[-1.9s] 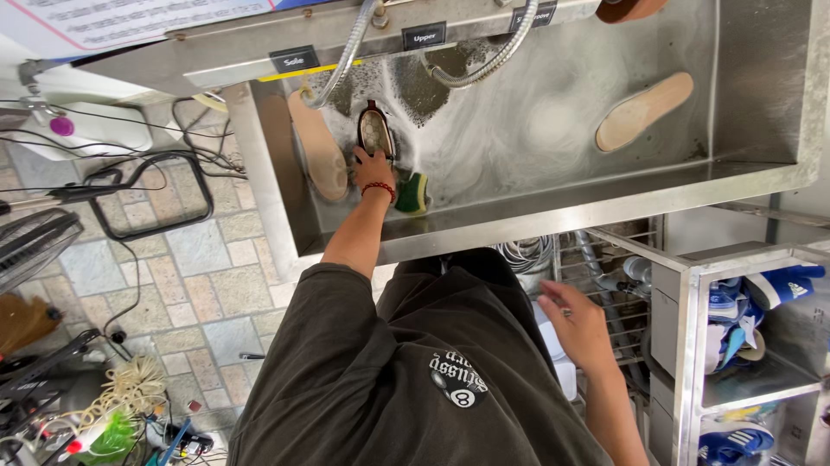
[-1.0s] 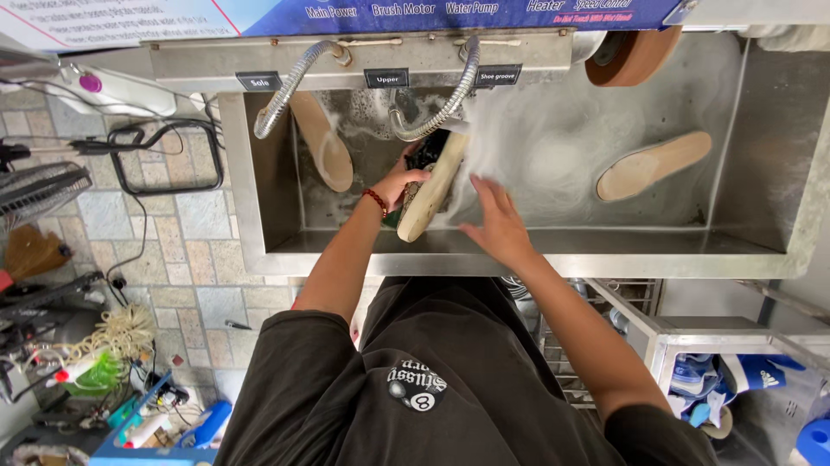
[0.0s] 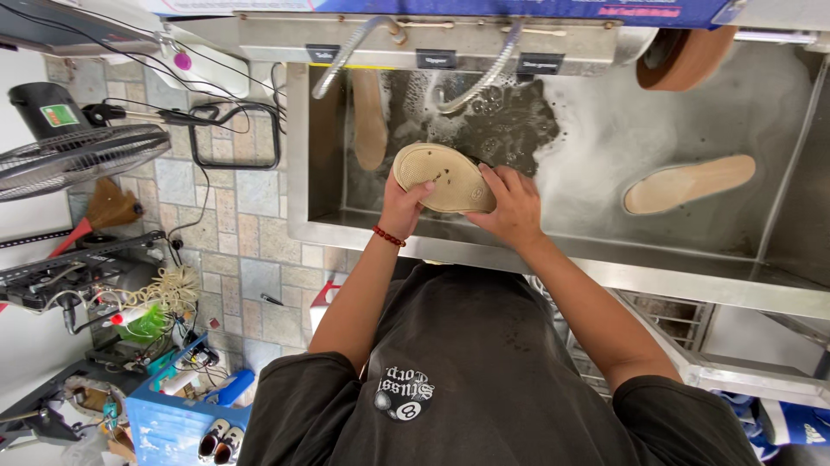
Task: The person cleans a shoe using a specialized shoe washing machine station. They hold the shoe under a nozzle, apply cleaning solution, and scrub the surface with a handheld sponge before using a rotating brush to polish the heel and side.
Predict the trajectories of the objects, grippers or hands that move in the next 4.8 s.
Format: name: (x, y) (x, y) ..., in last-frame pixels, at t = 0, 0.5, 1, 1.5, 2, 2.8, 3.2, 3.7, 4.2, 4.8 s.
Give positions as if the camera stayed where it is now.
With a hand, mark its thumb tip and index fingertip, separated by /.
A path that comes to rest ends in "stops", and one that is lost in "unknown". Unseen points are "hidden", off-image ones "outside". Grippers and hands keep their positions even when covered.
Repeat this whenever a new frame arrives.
patterned slip-on shoe with black heel and tan sole: (445, 180) (406, 184) (405, 160) (385, 141) (393, 137) (405, 144) (386, 152) (384, 143) (391, 143) (399, 136)
left hand: (430, 184)/(421, 149) (388, 189)/(383, 133) (382, 117)/(396, 98) (361, 81)/(396, 81) (375, 83)/(401, 86) (387, 83)/(415, 86) (375, 79)/(414, 90) (358, 88)/(394, 92) (369, 84)/(396, 83) (382, 90)/(411, 88)
right hand: (468, 213)/(481, 167) (421, 237)/(429, 193) (402, 215)/(430, 177) (376, 202)/(411, 158) (365, 186)/(402, 148) (373, 195)/(421, 146) (373, 218)/(411, 175) (357, 183)/(397, 144) (358, 177)/(389, 131) (357, 154)/(400, 120)

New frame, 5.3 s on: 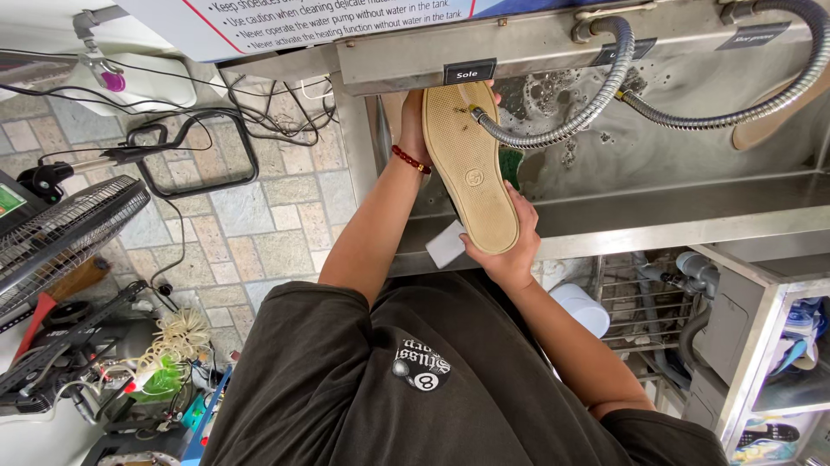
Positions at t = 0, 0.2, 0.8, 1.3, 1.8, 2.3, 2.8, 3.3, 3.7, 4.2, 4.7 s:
patterned slip-on shoe with black heel and tan sole: (468, 163) (466, 165) (452, 113) (444, 100) (434, 102) (449, 101) (471, 161) (483, 159) (489, 142) (493, 154) (480, 152)
left hand: (423, 72)/(482, 77) (407, 72)/(464, 73) (395, 63)/(423, 56) (404, 68)/(419, 59) (405, 73)/(419, 69) (395, 48)/(421, 39) (438, 68)/(482, 71) (433, 71)/(474, 73) (435, 68)/(444, 63) (463, 66)/(480, 66) (482, 90)/(469, 71)
right hand: (462, 236)/(515, 192) (466, 237)/(514, 185) (436, 159)/(491, 112) (427, 84)/(456, 85) (413, 84)/(446, 71) (432, 129)/(470, 90) (465, 237)/(517, 196) (487, 227)/(535, 184) (504, 201)/(541, 163) (520, 189)/(509, 169) (502, 191)/(496, 170)

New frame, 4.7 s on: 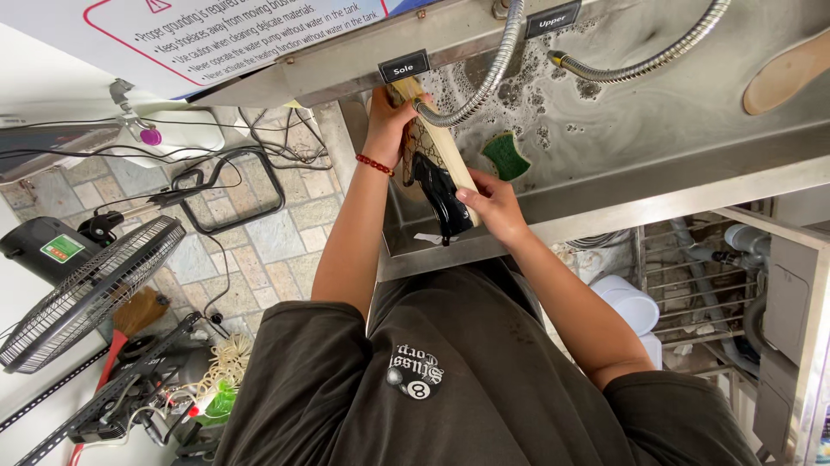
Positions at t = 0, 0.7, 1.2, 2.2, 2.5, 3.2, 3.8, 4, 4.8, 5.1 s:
patterned slip-on shoe with black heel and tan sole: (436, 158) (437, 153) (434, 149) (425, 140) (434, 131) (425, 156) (427, 154) (421, 147) (414, 115) (408, 114)
left hand: (423, 100)/(413, 85) (432, 95)/(433, 88) (423, 105)/(407, 81) (394, 67)/(421, 71) (385, 74)/(406, 66) (369, 93)/(385, 90) (372, 91)/(388, 91) (362, 91)/(382, 85) (373, 94)/(388, 86) (376, 90)/(394, 83)
right hand: (461, 193)/(459, 174) (464, 173)/(455, 174) (465, 184)/(464, 176) (420, 177)/(454, 129) (408, 166)/(455, 116) (435, 223)/(462, 173) (432, 217)/(464, 167) (413, 207)/(449, 154) (368, 105)/(390, 101) (371, 101)/(391, 102)

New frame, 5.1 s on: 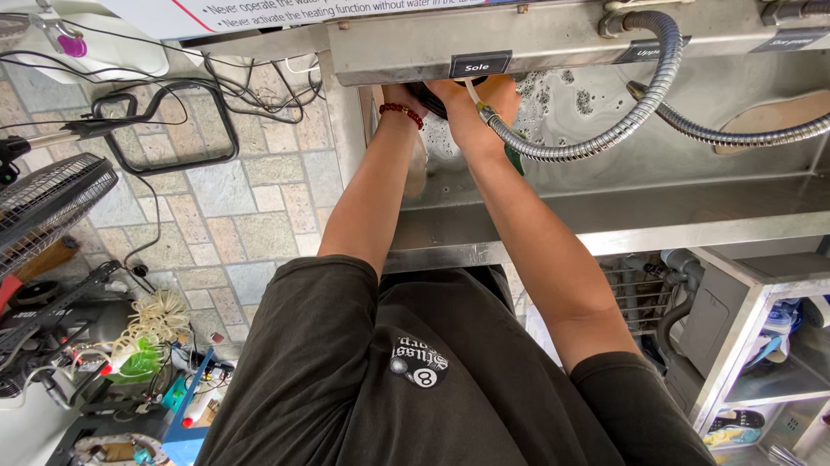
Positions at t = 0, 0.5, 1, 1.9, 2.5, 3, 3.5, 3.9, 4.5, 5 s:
patterned slip-on shoe with black heel and tan sole: (441, 92) (443, 93) (461, 118) (499, 151) (474, 120) (472, 103) (487, 75) (475, 73) (496, 90) (496, 127)
left hand: (395, 52)/(415, 47) (393, 52)/(416, 48) (392, 43)/(426, 41) (436, 50)/(478, 58) (402, 37)/(426, 31) (387, 34)/(419, 23) (403, 27)/(423, 20) (396, 49)/(416, 39) (395, 29)/(420, 25) (425, 44)/(448, 41)
right hand: (433, 79)/(451, 83) (430, 86)/(447, 89) (454, 169)/(504, 120) (503, 217)/(563, 183) (506, 184)/(562, 135) (508, 156)/(566, 100) (525, 80)/(560, 54) (495, 67)/(527, 64) (521, 117)/(578, 77) (510, 199)/(569, 157)

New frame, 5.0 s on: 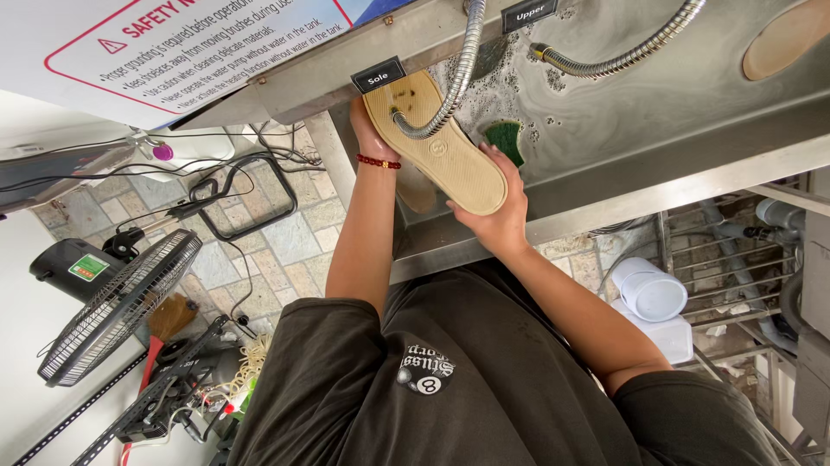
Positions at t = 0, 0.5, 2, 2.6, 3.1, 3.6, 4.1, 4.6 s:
patterned slip-on shoe with black heel and tan sole: (432, 140) (437, 149) (437, 163) (442, 162) (450, 161) (437, 156) (420, 146) (407, 135)
left hand: (362, 86)/(381, 77) (368, 87)/(399, 74) (400, 101)/(405, 92) (422, 115)/(418, 109) (427, 98)/(425, 95) (374, 86)/(388, 83) (371, 80)/(399, 80) (372, 84)/(400, 81)
right hand: (450, 203)/(490, 150) (457, 220)/(499, 166) (477, 202)/(462, 179) (495, 185)/(474, 178) (504, 176)/(475, 170) (477, 182)/(465, 165) (432, 151)/(440, 119) (418, 138)/(429, 100)

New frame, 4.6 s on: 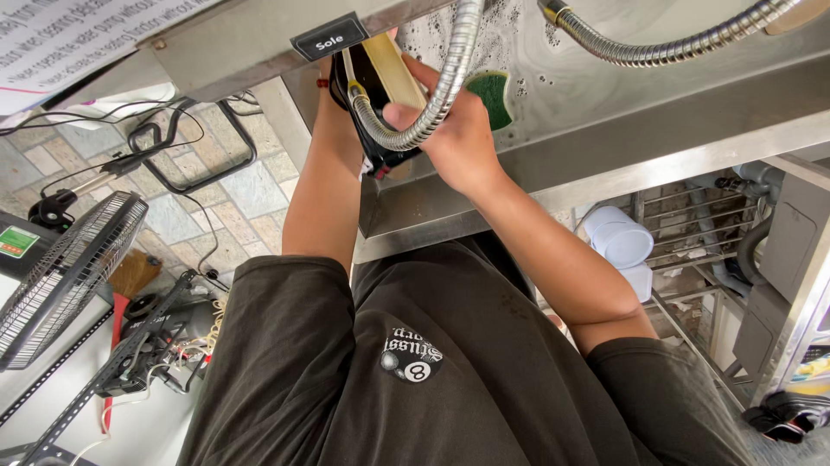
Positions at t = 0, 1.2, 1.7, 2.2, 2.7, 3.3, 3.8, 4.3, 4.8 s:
patterned slip-on shoe with black heel and tan sole: (380, 93) (373, 89) (389, 84) (384, 83) (402, 105) (405, 116) (417, 131) (429, 104) (431, 86)
left hand: (333, 20)/(368, 16) (327, 26)/(354, 8) (353, 44)/(376, 24) (327, 95)/(347, 76) (371, 66)/(384, 63) (360, 61)/(372, 54) (356, 50)/(359, 39) (355, 78)/(354, 54) (349, 71)/(353, 57)
right hand: (396, 112)/(408, 59) (374, 103)/(387, 53) (378, 109)/(379, 53) (394, 93)/(396, 66) (417, 94)/(404, 67) (413, 69)/(402, 26) (407, 95)/(392, 52) (450, 36)/(433, 37) (451, 2)/(443, 2)

